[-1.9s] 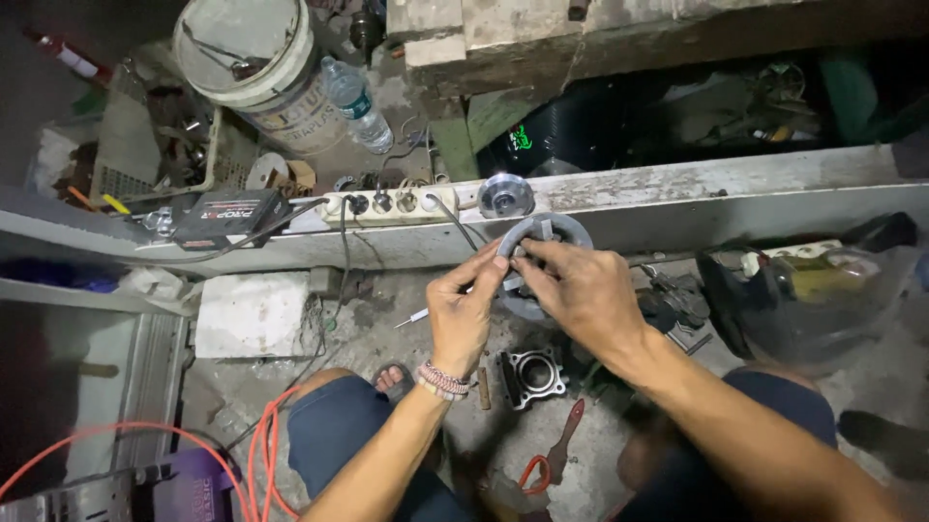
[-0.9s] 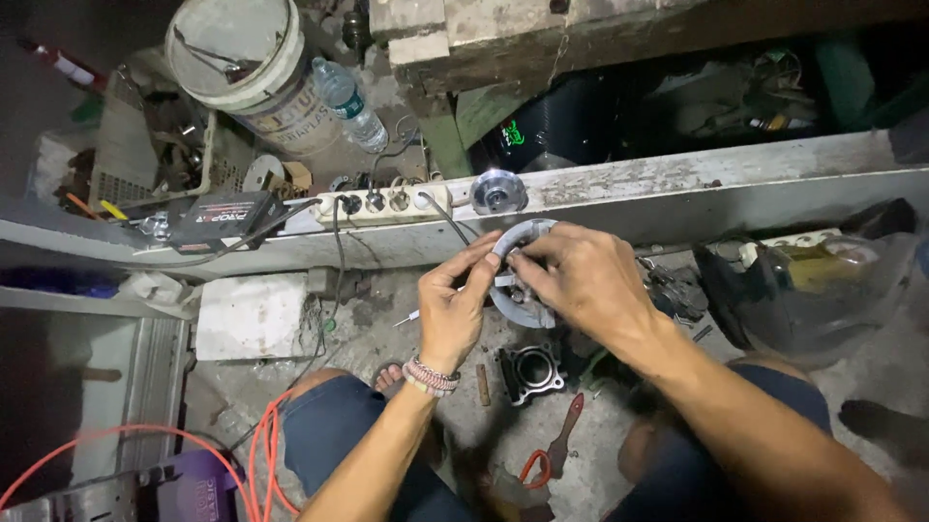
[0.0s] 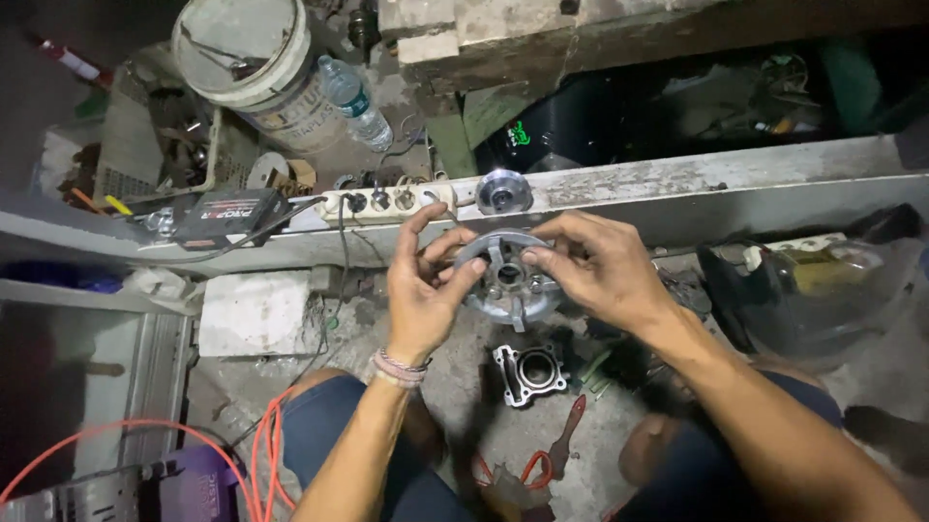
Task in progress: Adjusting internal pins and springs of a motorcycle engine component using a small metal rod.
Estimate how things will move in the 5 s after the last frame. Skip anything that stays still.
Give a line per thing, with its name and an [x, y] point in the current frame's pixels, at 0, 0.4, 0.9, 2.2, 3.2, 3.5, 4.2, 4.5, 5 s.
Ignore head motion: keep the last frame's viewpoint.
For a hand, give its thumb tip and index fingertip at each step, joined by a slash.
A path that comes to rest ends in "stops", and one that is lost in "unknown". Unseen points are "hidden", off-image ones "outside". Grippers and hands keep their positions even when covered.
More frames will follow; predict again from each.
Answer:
round silver clutch hub assembly: [509, 278] [507, 283] [476, 294] [489, 311] [467, 307] [464, 306] [462, 318] [467, 325] [472, 301]
left hand: [483, 263]/[439, 204] [498, 268]/[501, 234] [503, 265]/[507, 243] [491, 287]/[493, 264] [483, 264]/[486, 251] [447, 271]/[490, 248] [465, 263]/[513, 246] [454, 259]/[502, 239] [441, 265]/[499, 240]
right hand: [529, 250]/[527, 236] [509, 305]/[509, 290] [529, 262]/[521, 236] [526, 268]/[521, 250] [503, 264]/[504, 255] [525, 255]/[525, 239] [528, 288]/[501, 247] [529, 288]/[510, 276] [510, 249]/[511, 250]

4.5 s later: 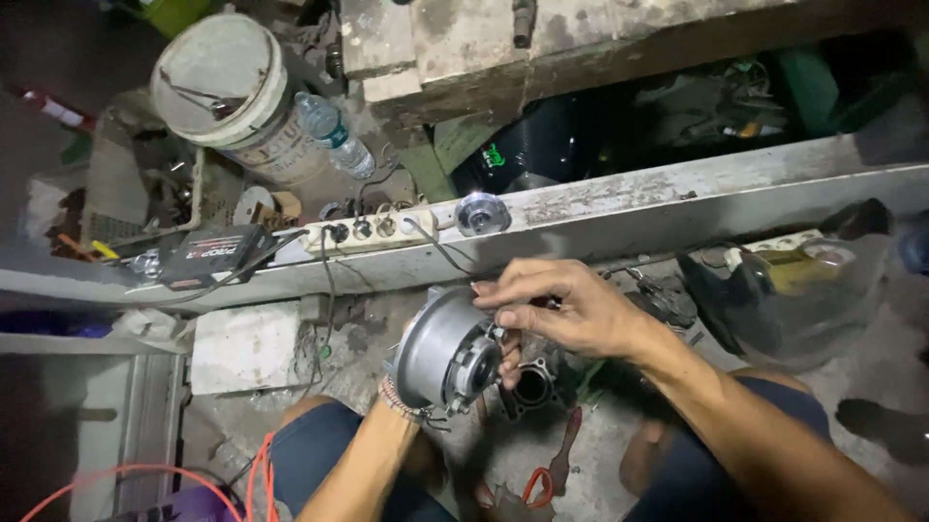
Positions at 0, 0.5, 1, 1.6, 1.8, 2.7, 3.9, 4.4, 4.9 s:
round silver clutch hub assembly: [447, 351] [449, 327] [430, 304] [412, 302] [403, 305] [460, 323] [461, 286] [462, 285] [469, 292]
small steel wrench: hidden hidden hidden hidden hidden [518, 266] [546, 247] [532, 260] [544, 257]
left hand: [430, 287]/[477, 264] [416, 295]/[472, 265] [411, 295]/[457, 277] [394, 286]/[446, 276] [388, 290]/[439, 280] [422, 289]/[480, 291] [476, 285]/[454, 265] [484, 285]/[446, 257] [491, 299]/[442, 246]
right hand: [498, 315]/[479, 304] [480, 276]/[482, 277] [550, 298]/[522, 262] [535, 226]/[539, 210] [496, 354]/[516, 354] [481, 280]/[482, 262] [503, 263]/[503, 251] [508, 267]/[509, 261] [510, 271]/[509, 256]

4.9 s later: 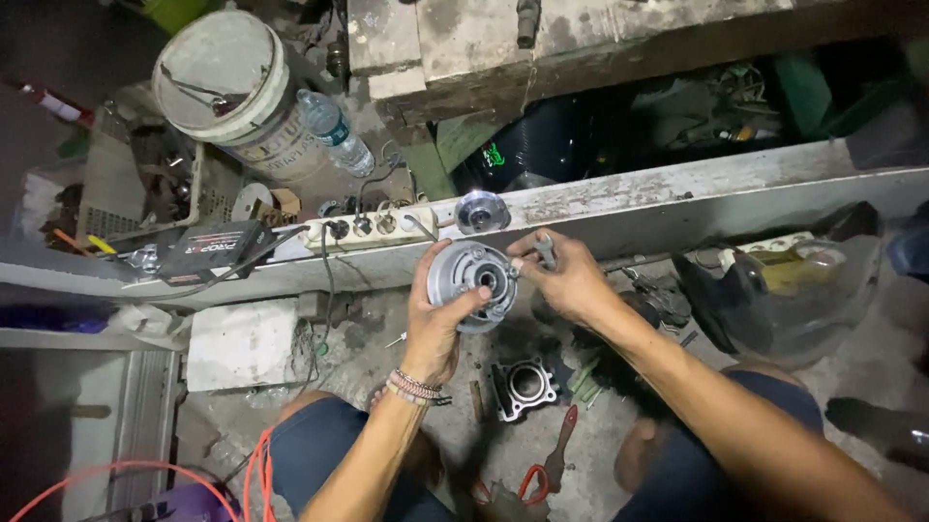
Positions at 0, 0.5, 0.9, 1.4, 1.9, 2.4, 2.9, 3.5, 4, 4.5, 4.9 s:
round silver clutch hub assembly: [472, 286] [466, 282] [468, 281] [461, 285] [459, 282] [475, 272] [457, 264] [454, 272] stops
small steel wrench: [546, 252] [533, 259] [542, 256] [528, 273] [526, 273] [528, 266] [513, 266] [520, 267] [529, 267] [529, 274] [532, 278]
left hand: [494, 293]/[446, 240] [483, 291]/[439, 239] [478, 284]/[439, 236] [484, 287]/[433, 243] [466, 284]/[428, 243] [466, 284]/[437, 240] [486, 272]/[413, 245] [462, 272]/[421, 247] [453, 275]/[414, 242] [463, 279]/[418, 242] [471, 282]/[427, 244]
right hand: [513, 266]/[511, 252] [521, 263]/[530, 254] [508, 267]/[509, 252] [504, 282]/[498, 262] [506, 281]/[500, 262] [530, 276]/[513, 245] [485, 271]/[501, 265] [491, 276]/[501, 256] [511, 281]/[507, 248] [505, 283]/[494, 268] [508, 287]/[500, 274]

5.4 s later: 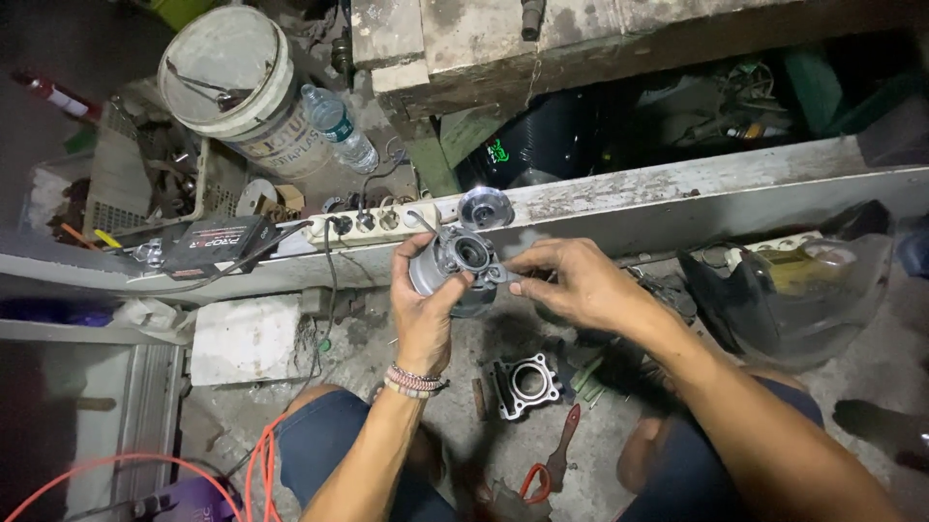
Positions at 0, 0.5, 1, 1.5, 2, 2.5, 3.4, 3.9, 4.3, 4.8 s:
round silver clutch hub assembly: [457, 268] [443, 263] [449, 268] [466, 280] [449, 268] [439, 263] [471, 285] [442, 266] stops
small steel wrench: [531, 276] [509, 324] [538, 261] [536, 278] [528, 283] [529, 309] [538, 280] [520, 310] [516, 316] [532, 257]
left hand: [476, 277]/[428, 240] [472, 272]/[419, 238] [466, 273]/[421, 238] [472, 284]/[446, 243] [465, 274]/[424, 240] [466, 270]/[416, 236] [475, 289]/[452, 245] [471, 273]/[422, 239] stops
right hand: [514, 287]/[503, 271] [491, 288]/[502, 244] [515, 270]/[510, 244] [511, 283]/[500, 270] [507, 287]/[501, 261] [500, 287]/[496, 256] [513, 297]/[493, 280] [494, 290]/[489, 255] [496, 286]/[495, 260] [509, 261]/[510, 235]

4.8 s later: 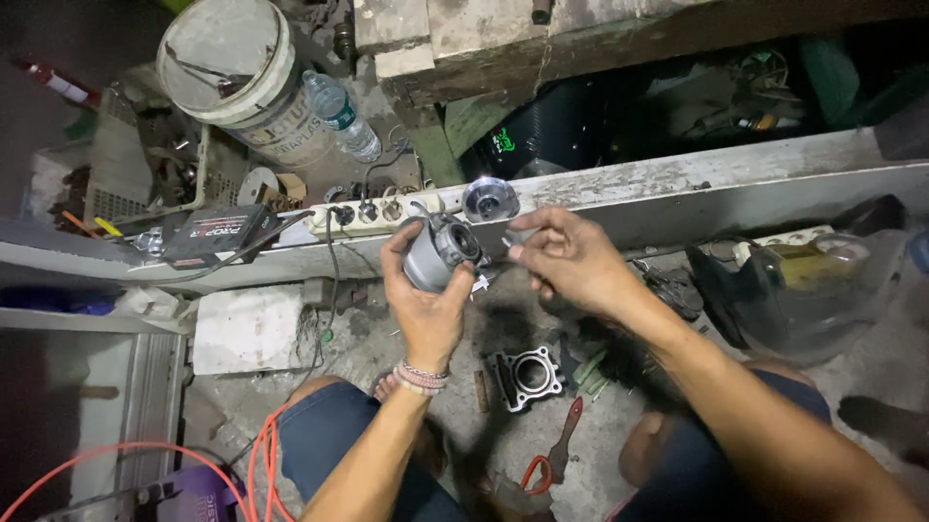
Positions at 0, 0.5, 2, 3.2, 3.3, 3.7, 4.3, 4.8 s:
round silver clutch hub assembly: [443, 254] [459, 263] [476, 284] [463, 270] [461, 270] [464, 273] [501, 282] [499, 302]
small steel wrench: [539, 251] [534, 265] [543, 272] [529, 263] [527, 267] [524, 237] [564, 244] [544, 250]
left hand: [471, 265]/[421, 229] [464, 267]/[427, 230] [480, 282]/[461, 241] [466, 266]/[434, 246] [462, 260]/[431, 243] [449, 259]/[439, 247] [500, 276]/[476, 242] [516, 282]/[498, 266]
right hand: [515, 254]/[516, 227] [501, 281]/[491, 254] [516, 293]/[497, 274] [493, 279]/[497, 265] [491, 275]/[497, 261] [490, 305]/[486, 269] [517, 253]/[536, 255] [499, 258]/[523, 279]

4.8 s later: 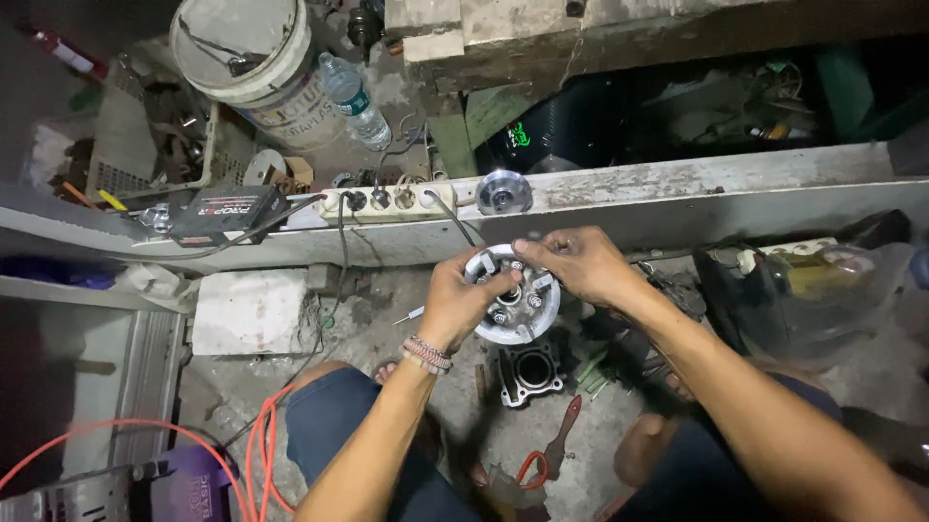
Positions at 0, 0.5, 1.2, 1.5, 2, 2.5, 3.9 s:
round silver clutch hub assembly: [512, 294] [515, 297] [515, 295] [511, 281] [508, 281] [508, 286] [530, 309]
left hand: [530, 275]/[512, 259] [517, 279]/[508, 271] [522, 268]/[512, 266] [500, 260]/[499, 256] [496, 259]/[499, 258] [514, 259]/[506, 254] [525, 289]/[527, 269]
right hand: [515, 250]/[538, 273] [515, 250]/[538, 281] [516, 243]/[536, 275] [532, 220]/[544, 256] [530, 244]/[533, 251] [533, 249]/[531, 253] [535, 264]/[543, 272]

